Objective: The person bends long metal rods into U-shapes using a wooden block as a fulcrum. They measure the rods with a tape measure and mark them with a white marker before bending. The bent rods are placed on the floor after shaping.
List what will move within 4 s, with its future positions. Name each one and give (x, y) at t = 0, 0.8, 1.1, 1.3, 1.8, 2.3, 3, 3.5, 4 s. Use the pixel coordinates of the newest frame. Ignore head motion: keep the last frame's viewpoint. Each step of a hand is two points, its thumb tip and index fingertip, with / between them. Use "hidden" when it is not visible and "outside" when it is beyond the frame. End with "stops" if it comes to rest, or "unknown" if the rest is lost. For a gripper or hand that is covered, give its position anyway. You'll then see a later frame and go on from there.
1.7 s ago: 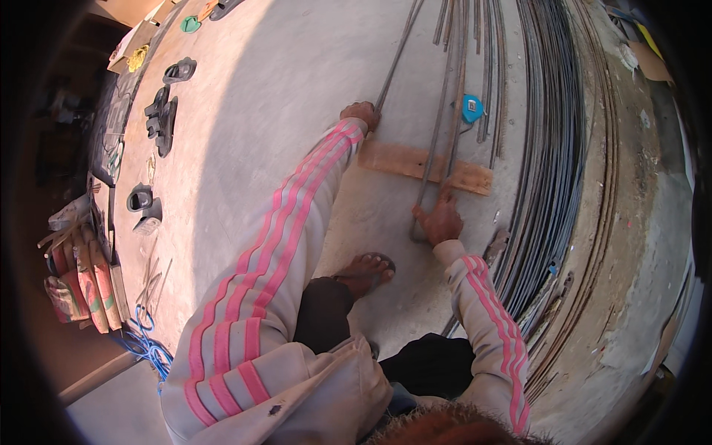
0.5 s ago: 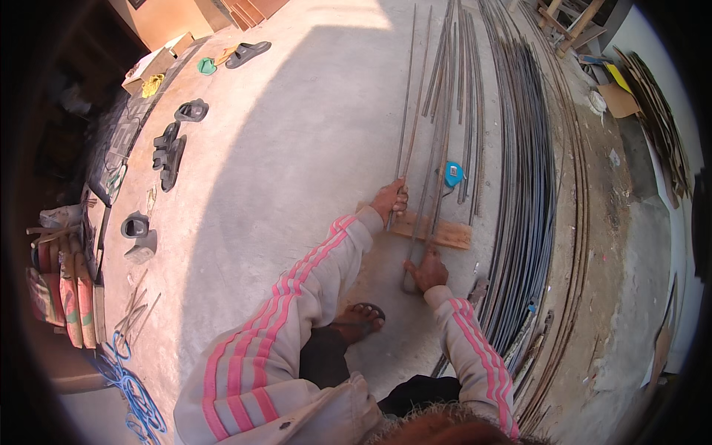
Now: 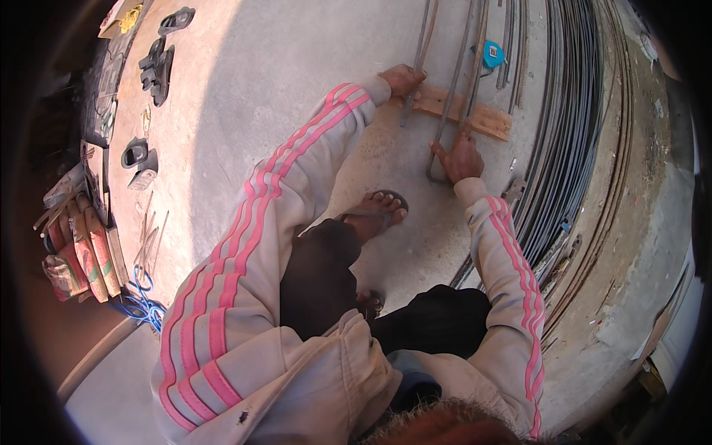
straight steel rod: (429, 31) (427, 19) outside outside outside (429, 23) (430, 25) (442, 17) (420, 73)
straight steel rod: (422, 31) (425, 19) outside outside outside (426, 23) (427, 25) (438, 16) (416, 74)
white chalk marker: hidden (407, 124) (406, 124) (406, 124) (404, 124) (403, 124) (402, 116) (412, 105) hidden
left hand: (426, 74)/(420, 88) (422, 81)/(408, 76) (425, 63)/(412, 55) (425, 60)/(414, 53) (424, 65)/(413, 54) (418, 53)/(409, 60) (425, 60)/(417, 64) (426, 61)/(422, 68) (408, 54)/(407, 54)
right hand: (434, 143)/(470, 121) (407, 125)/(413, 132) (405, 126)/(409, 131) (401, 126)/(404, 127) (397, 126)/(402, 132) (403, 123)/(401, 133) (403, 116)/(399, 127) (421, 104)/(428, 114) (491, 76)/(500, 46)

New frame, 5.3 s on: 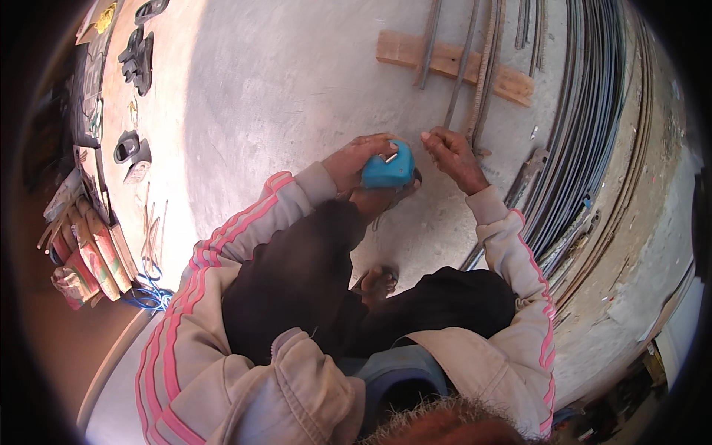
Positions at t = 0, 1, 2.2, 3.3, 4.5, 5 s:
blue tape measure: (387, 166) (368, 126) (403, 137) (381, 147) (422, 131) (418, 130)
left hand: (397, 143)/(407, 145) (367, 101)/(376, 108) (405, 149)/(430, 113) (398, 121)/(398, 129) (425, 106)/(431, 109) (422, 94)/(431, 95)
right hand: (426, 134)/(418, 142) (421, 85)/(435, 75) (409, 113)/(405, 99) (422, 84)/(425, 83) (433, 47)/(436, 46) (428, 51)/(434, 48)

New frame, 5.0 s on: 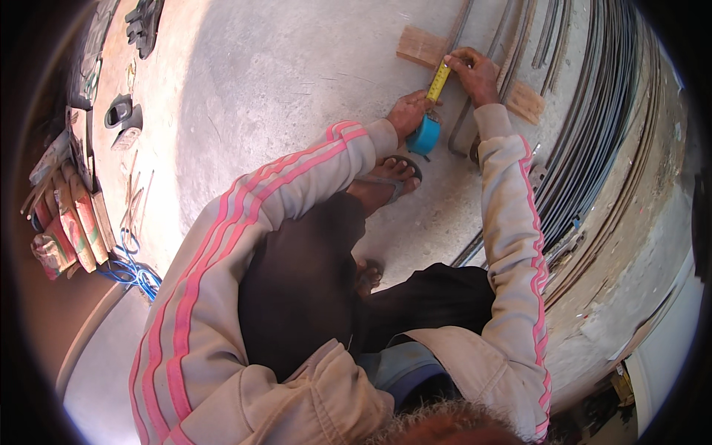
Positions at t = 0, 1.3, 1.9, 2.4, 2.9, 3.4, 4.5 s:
blue tape measure: (424, 135) (423, 133) (423, 132) (423, 132) (424, 132) (388, 163) (506, 157)
white chalk marker: hidden (450, 57) (449, 57) (451, 58) (459, 63) (469, 101) (517, 129)
left hand: (434, 100)/(441, 102) (433, 103)/(442, 105) (432, 101)/(441, 104) (432, 103)/(440, 104) (433, 101)/(441, 104) (400, 132)/(407, 139) (460, 104)/(464, 107)
right hand: (446, 58)/(451, 56) (456, 56)/(450, 49) (456, 56)/(451, 53) (463, 62)/(458, 57) (469, 65)/(466, 60) (475, 108)/(472, 103) (520, 131)/(518, 134)

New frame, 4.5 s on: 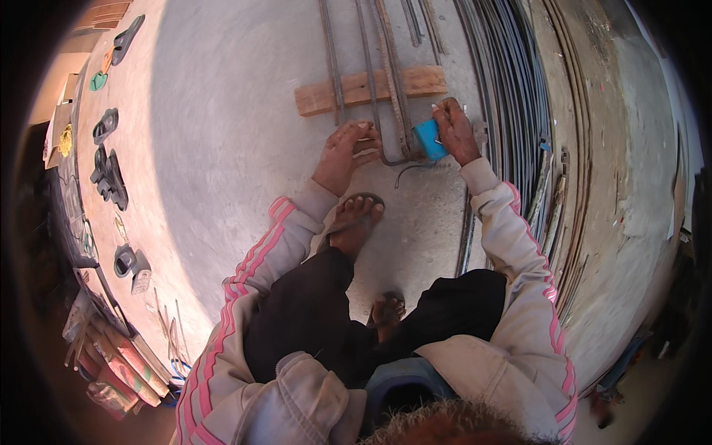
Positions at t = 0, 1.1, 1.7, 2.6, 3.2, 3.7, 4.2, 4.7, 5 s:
straight steel rod: (328, 33) (335, 42) (335, 41) (332, 37) (332, 47) (330, 40) (324, 12) (323, 20) (327, 24)
straight steel rod: (324, 33) (328, 45) (326, 44) (318, 42) (329, 45) (333, 38) (335, 8) (333, 17) outside
blue tape measure: (431, 139) (458, 127) stops
white chalk marker: (435, 108) (347, 92) (348, 93) (338, 94) (418, 88) (461, 110) stops
left hand: (363, 125)/(372, 125) (344, 71)/(333, 71) (344, 72)/(331, 74) (344, 72)/(335, 71) (337, 73)/(330, 77) (332, 74)/(326, 78) (326, 65)/(318, 73) (326, 57)/(324, 65) (329, 52)/(328, 61)
right hand: (437, 108)/(439, 111) (352, 93)/(351, 85) (352, 95)/(350, 86) (342, 95)/(341, 90) (423, 90)/(425, 82) (467, 118)/(467, 113) (465, 122)/(468, 114) (516, 227)/(534, 225) (518, 230)/(536, 225)

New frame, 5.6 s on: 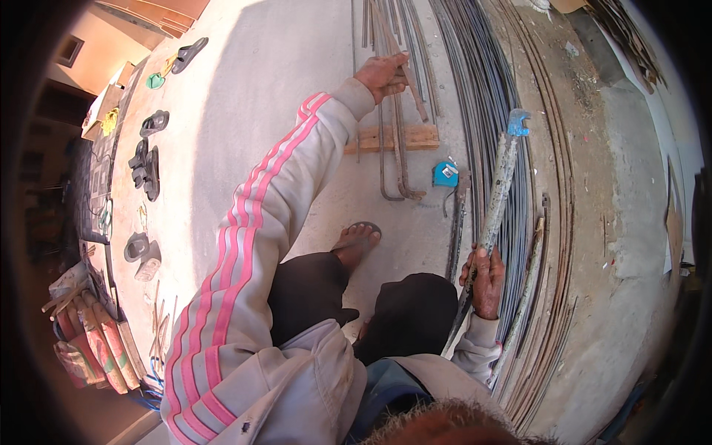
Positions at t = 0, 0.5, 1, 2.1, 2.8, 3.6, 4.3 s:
straight steel rod: (386, 33) outside outside outside outside outside outside
gray bending lever with blue head: (493, 217) (437, 154) (426, 103) (402, 79) (388, 98) (369, 125) (364, 127)
dark brown bending bar: (538, 273) (538, 273) (538, 273) (538, 273) (538, 273) (538, 273) (539, 294)
left hand: (408, 54)/(410, 63) (434, 12)/(442, 24) outside outside outside outside outside
right hand: (483, 248)/(474, 251) (435, 203)/(439, 193) (425, 160)/(431, 154) (401, 137)/(417, 131) (408, 183)/(407, 185) (511, 276)/(514, 274) (532, 312)/(537, 314)

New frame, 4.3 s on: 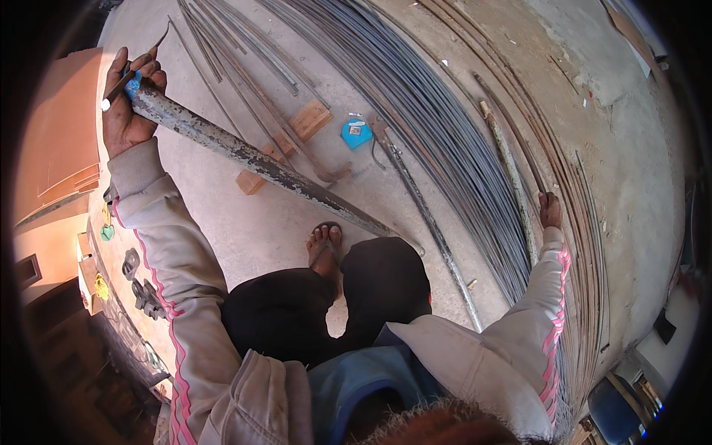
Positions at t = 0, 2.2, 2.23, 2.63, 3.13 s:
straight steel rod: (150, 52) (140, 57) (141, 55) (140, 49) (182, 46)
gray bending lever with blue head: (250, 158) (251, 131) (247, 130) (200, 129) (244, 161)
dark brown bending bar: (536, 172) (264, 232) (255, 234) (376, 291) hidden
left hand: (123, 56)/(156, 46) (159, 19)/(181, 22) (161, 18)/(183, 22) (165, 33)/(185, 37) (208, 28)/(224, 44)
right hand: (540, 194)/(547, 193) (502, 126)/(487, 137) (510, 129)/(490, 146) (482, 279)/(477, 268) unknown

